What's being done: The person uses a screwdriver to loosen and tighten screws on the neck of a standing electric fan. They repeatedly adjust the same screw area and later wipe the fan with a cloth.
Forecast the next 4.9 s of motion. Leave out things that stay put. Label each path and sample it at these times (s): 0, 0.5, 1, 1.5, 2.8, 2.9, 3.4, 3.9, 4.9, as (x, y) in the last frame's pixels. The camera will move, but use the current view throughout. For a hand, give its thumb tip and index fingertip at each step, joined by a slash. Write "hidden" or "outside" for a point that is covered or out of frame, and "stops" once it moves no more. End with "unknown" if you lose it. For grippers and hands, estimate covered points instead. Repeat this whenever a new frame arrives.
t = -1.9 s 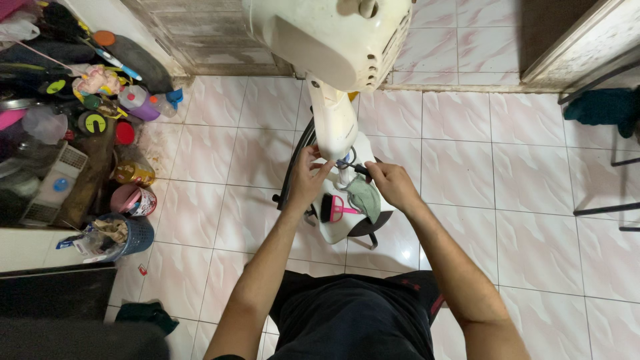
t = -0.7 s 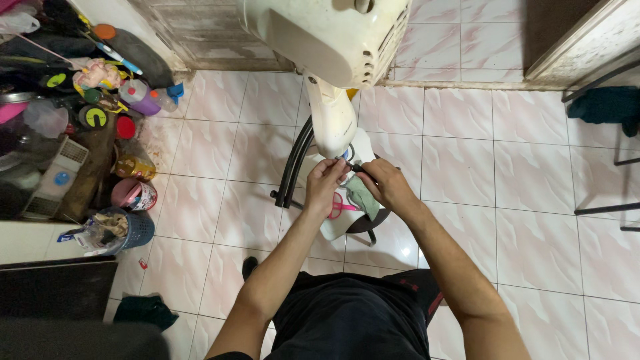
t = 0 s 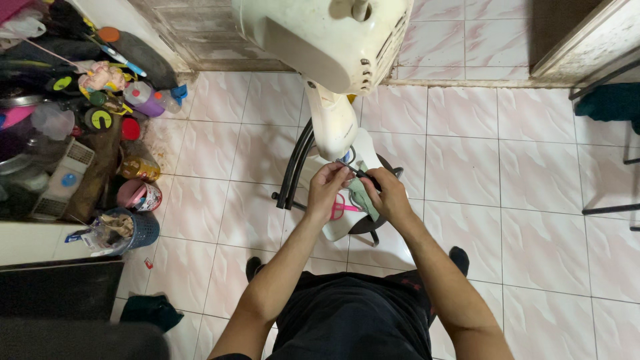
black-handled screwdriver: (361, 174) (361, 169) (360, 170) (361, 169) (387, 177) (413, 172) (348, 207) (325, 194) (349, 171)
left hand: (343, 170)/(345, 168) (327, 159)/(321, 141) (327, 158)/(320, 139) (327, 158)/(318, 139) (326, 163)/(316, 143) (323, 166)/(313, 147) (338, 191)/(352, 188) (318, 182)/(314, 182) (318, 128)/(321, 91)
right hand: (361, 180)/(366, 174) (358, 175)/(360, 167) (354, 174)/(359, 171) (354, 174)/(359, 173) (387, 179)/(391, 177) (409, 179)/(406, 182) (356, 199)/(346, 212) (329, 188)/(324, 195) (349, 177)/(353, 170)

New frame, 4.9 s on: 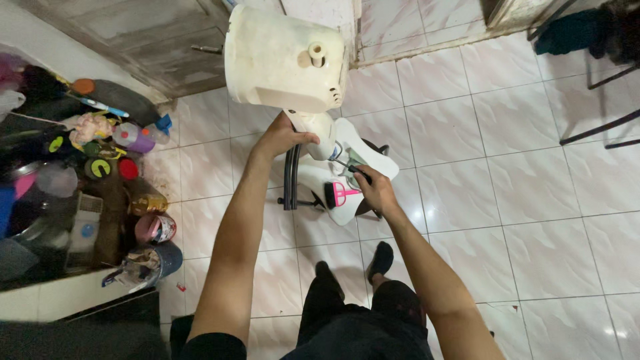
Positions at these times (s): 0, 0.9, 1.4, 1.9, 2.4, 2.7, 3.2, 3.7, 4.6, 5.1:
black-handled screwdriver: (354, 170) (338, 156) (330, 167) (331, 171) (329, 180) (333, 169) (327, 177) (327, 178) (331, 175) (331, 174)
left hand: (318, 142)/(311, 107) (297, 129)/(294, 98) (285, 123)/(287, 95) (290, 142)/(293, 103) (292, 155)/(313, 126) (292, 146)/(293, 113) (306, 169)/(294, 134) stops
right hand: (356, 176)/(357, 167) (342, 164)/(338, 150) (344, 174)/(334, 163) (339, 177)/(336, 168) (337, 188)/(333, 173) (336, 166)/(335, 172) (333, 183)/(331, 173) (335, 190)/(324, 175) (334, 170)/(333, 154) (330, 177)/(336, 172)

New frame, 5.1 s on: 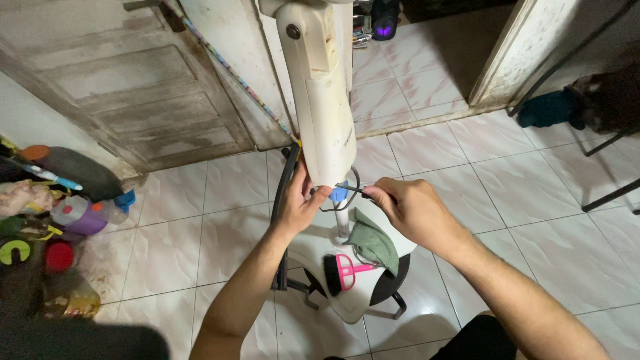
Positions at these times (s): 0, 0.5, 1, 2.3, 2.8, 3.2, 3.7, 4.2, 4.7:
black-handled screwdriver: (365, 192) (367, 197) (359, 194) (361, 190) (355, 165) (367, 175) (358, 189) (367, 198) (375, 196)
left hand: (329, 189)/(312, 148) (330, 189)/(314, 147) (335, 187)/(303, 144) (333, 184)/(300, 146) (329, 176)/(299, 137) (337, 174)/(312, 150) (339, 178)/(319, 158) (334, 189)/(317, 166) (333, 188)/(323, 168)
right hand: (366, 196)/(372, 192) (357, 209)/(381, 202) (354, 208)/(367, 196) (351, 196)/(362, 190) (363, 182)/(364, 170) (361, 177)/(366, 182) (367, 198)/(361, 180) (377, 200)/(373, 198) (387, 189)/(380, 207)

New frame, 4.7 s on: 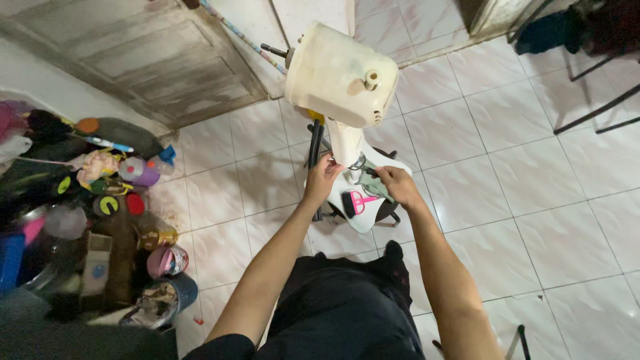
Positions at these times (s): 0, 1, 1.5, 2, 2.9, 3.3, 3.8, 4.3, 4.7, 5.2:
right hand: (377, 167)/(373, 177) (360, 176)/(365, 167) (369, 173)/(373, 171) (372, 171)/(375, 168) (365, 166)/(369, 165) (371, 176)/(370, 168) (376, 187)/(360, 176) (369, 159)/(369, 157) (369, 161)/(364, 176) (368, 166)/(371, 171)

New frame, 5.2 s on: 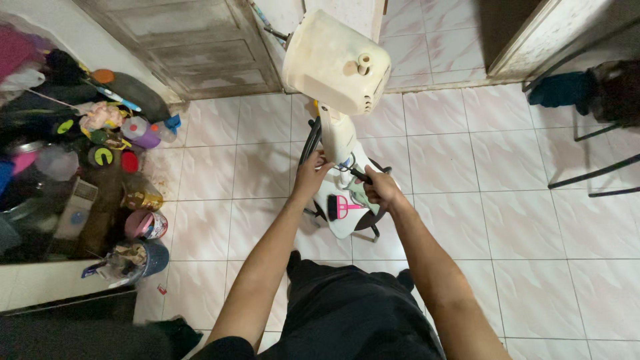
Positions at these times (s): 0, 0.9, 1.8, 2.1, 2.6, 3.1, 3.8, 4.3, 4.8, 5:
left hand: (332, 164)/(327, 153) (332, 165)/(327, 153) (332, 165)/(326, 154) (332, 164)/(325, 154) (340, 170)/(339, 168) (346, 170)/(352, 168) (332, 161)/(313, 145) (335, 161)/(326, 142) (347, 178)/(350, 181) (352, 174)/(355, 174)
right hand: (362, 171)/(364, 176) (362, 171)/(363, 174) (357, 182)/(363, 179) (361, 167)/(361, 181) (356, 169)/(361, 169) (361, 172)/(361, 177) (359, 185)/(361, 179) (356, 185)/(358, 177) (378, 167)/(363, 164) (384, 171)/(369, 167)

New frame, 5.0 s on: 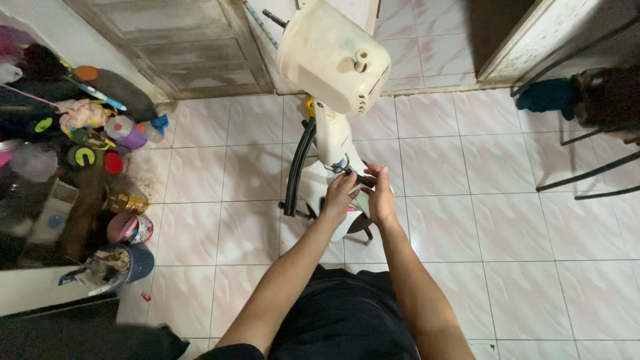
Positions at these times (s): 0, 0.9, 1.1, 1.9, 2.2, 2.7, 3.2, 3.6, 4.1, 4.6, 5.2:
left hand: (352, 175)/(356, 175) (352, 177)/(357, 172) (342, 173)/(346, 168) (339, 152)/(329, 130) (338, 152)/(327, 131) (339, 153)/(326, 130) (339, 151)/(325, 130) (339, 154)/(326, 130) (337, 171)/(333, 169) (346, 171)/(345, 169) (337, 167)/(330, 158)
right hand: (386, 171)/(369, 167) (386, 175)/(373, 179) (363, 166)/(361, 184) (365, 163)/(367, 183) (360, 181)/(363, 172) (356, 177)/(363, 172) (364, 180)/(366, 172) (360, 169)/(362, 179) (357, 178)/(364, 172) (363, 178)/(364, 175) (357, 176)/(361, 174)

